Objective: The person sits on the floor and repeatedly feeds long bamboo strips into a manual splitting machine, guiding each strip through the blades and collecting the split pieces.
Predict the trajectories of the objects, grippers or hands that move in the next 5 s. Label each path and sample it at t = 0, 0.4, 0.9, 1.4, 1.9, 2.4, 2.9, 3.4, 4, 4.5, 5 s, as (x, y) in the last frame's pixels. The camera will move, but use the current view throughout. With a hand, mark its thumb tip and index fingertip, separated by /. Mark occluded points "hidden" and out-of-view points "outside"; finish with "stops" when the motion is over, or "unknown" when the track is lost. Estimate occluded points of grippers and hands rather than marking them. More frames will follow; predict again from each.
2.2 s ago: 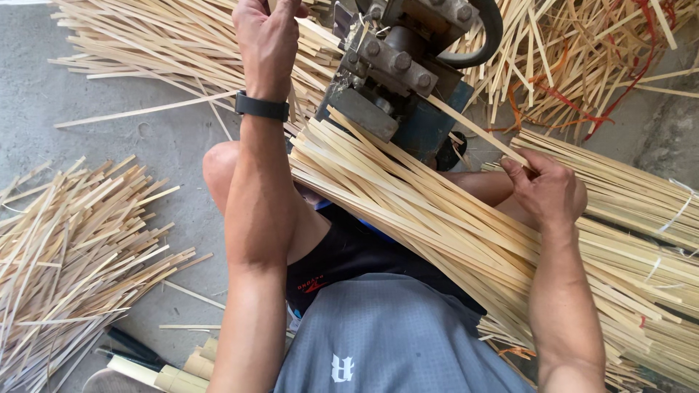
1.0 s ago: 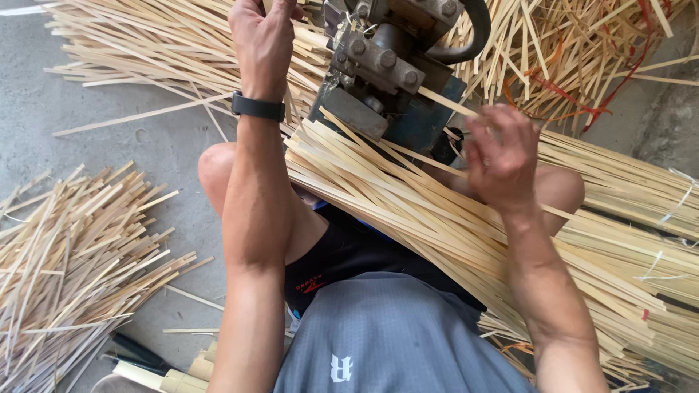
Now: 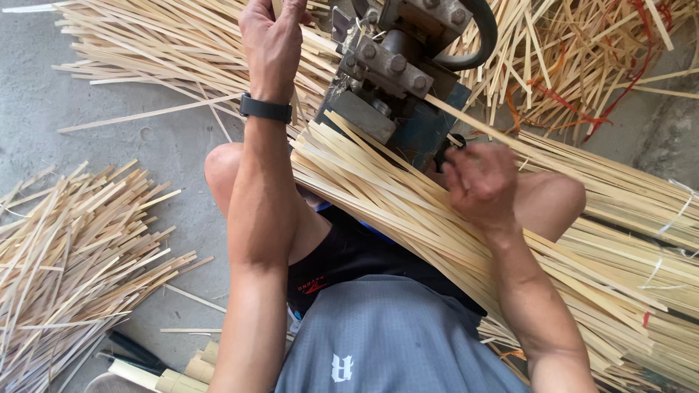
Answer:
thin bamboo strip: hidden (540, 241) (511, 217) (538, 157) (518, 140) (456, 104) hidden hidden hidden hidden hidden
thin bamboo strip: hidden hidden hidden hidden hidden (530, 223) (548, 158) (520, 138) hidden hidden hidden
thin bamboo strip: hidden hidden hidden hidden hidden hidden (465, 155) (479, 154) (513, 175) (545, 161) (524, 151)
right hand: (447, 164)/(453, 153) (468, 182)/(471, 183) (473, 194)/(479, 192) (549, 157)/(553, 166) (478, 146)/(484, 138) (463, 184)/(466, 183) (554, 162)/(560, 158) (460, 156)/(466, 146) (488, 176)/(491, 172) (556, 168)/(569, 173) (478, 148)/(489, 134)

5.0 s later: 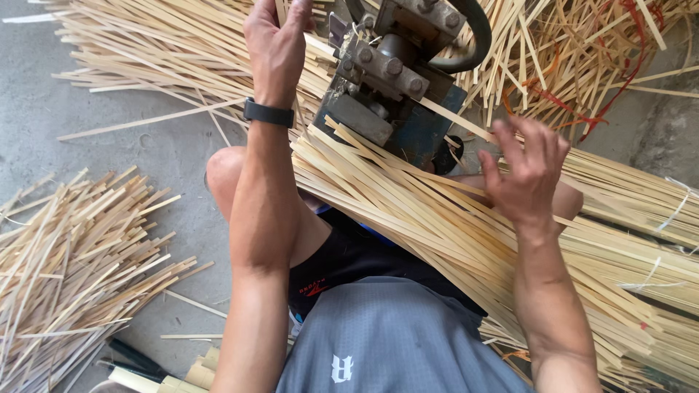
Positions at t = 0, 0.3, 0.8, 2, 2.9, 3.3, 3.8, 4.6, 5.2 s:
thin bamboo strip: (524, 153) (478, 111) hidden hidden hidden hidden hidden hidden hidden
thin bamboo strip: hidden (512, 202) (542, 167) hidden hidden hidden hidden hidden hidden
thin bamboo strip: hidden hidden hidden (466, 195) (502, 201) (556, 172) (540, 146) hidden hidden
right hand: (479, 149)/(490, 136) (479, 193)/(482, 188) (509, 157)/(521, 152) (449, 174)/(453, 161) (491, 193)/(491, 191) (572, 185)/(574, 180) (458, 213)/(464, 197) (445, 176)/(451, 163) (561, 182)/(568, 174)

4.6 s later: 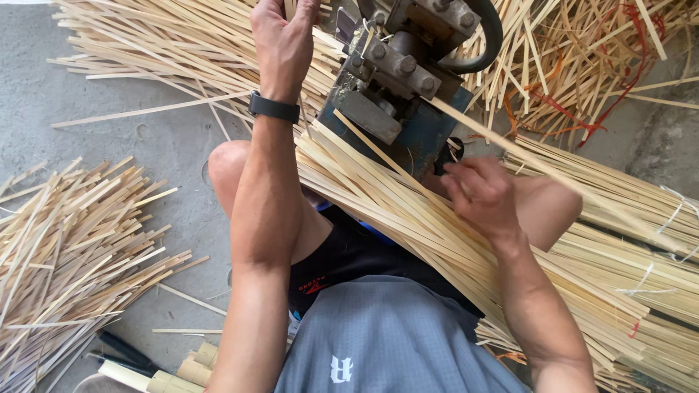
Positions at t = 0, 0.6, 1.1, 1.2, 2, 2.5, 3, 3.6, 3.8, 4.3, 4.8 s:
bundle of long bamboo strips: (459, 234) (459, 234) (459, 234) (462, 233) (463, 219) stops
thin bamboo strip: hidden (545, 171) (527, 145) (527, 145) hidden hidden hidden hidden hidden hidden hidden
thin bamboo strip: hidden hidden hidden hidden (517, 177) (536, 173) (446, 101) hidden hidden hidden hidden
thin bamboo strip: hidden hidden hidden hidden hidden hidden (540, 170) (527, 151) (527, 151) hidden hidden
thin bamboo strip: hidden hidden hidden hidden hidden hidden hidden (479, 193) (509, 200) (547, 169) (528, 144)
right hand: (445, 176)/(451, 164) (559, 184)/(566, 176) (408, 241)/(435, 177) (403, 265)/(416, 194) (525, 185)/(526, 176) (465, 159)/(472, 146) (541, 181)/(549, 176) (447, 178)/(447, 174) (480, 184)/(477, 184) (543, 168)/(552, 168) (433, 197)/(446, 176)

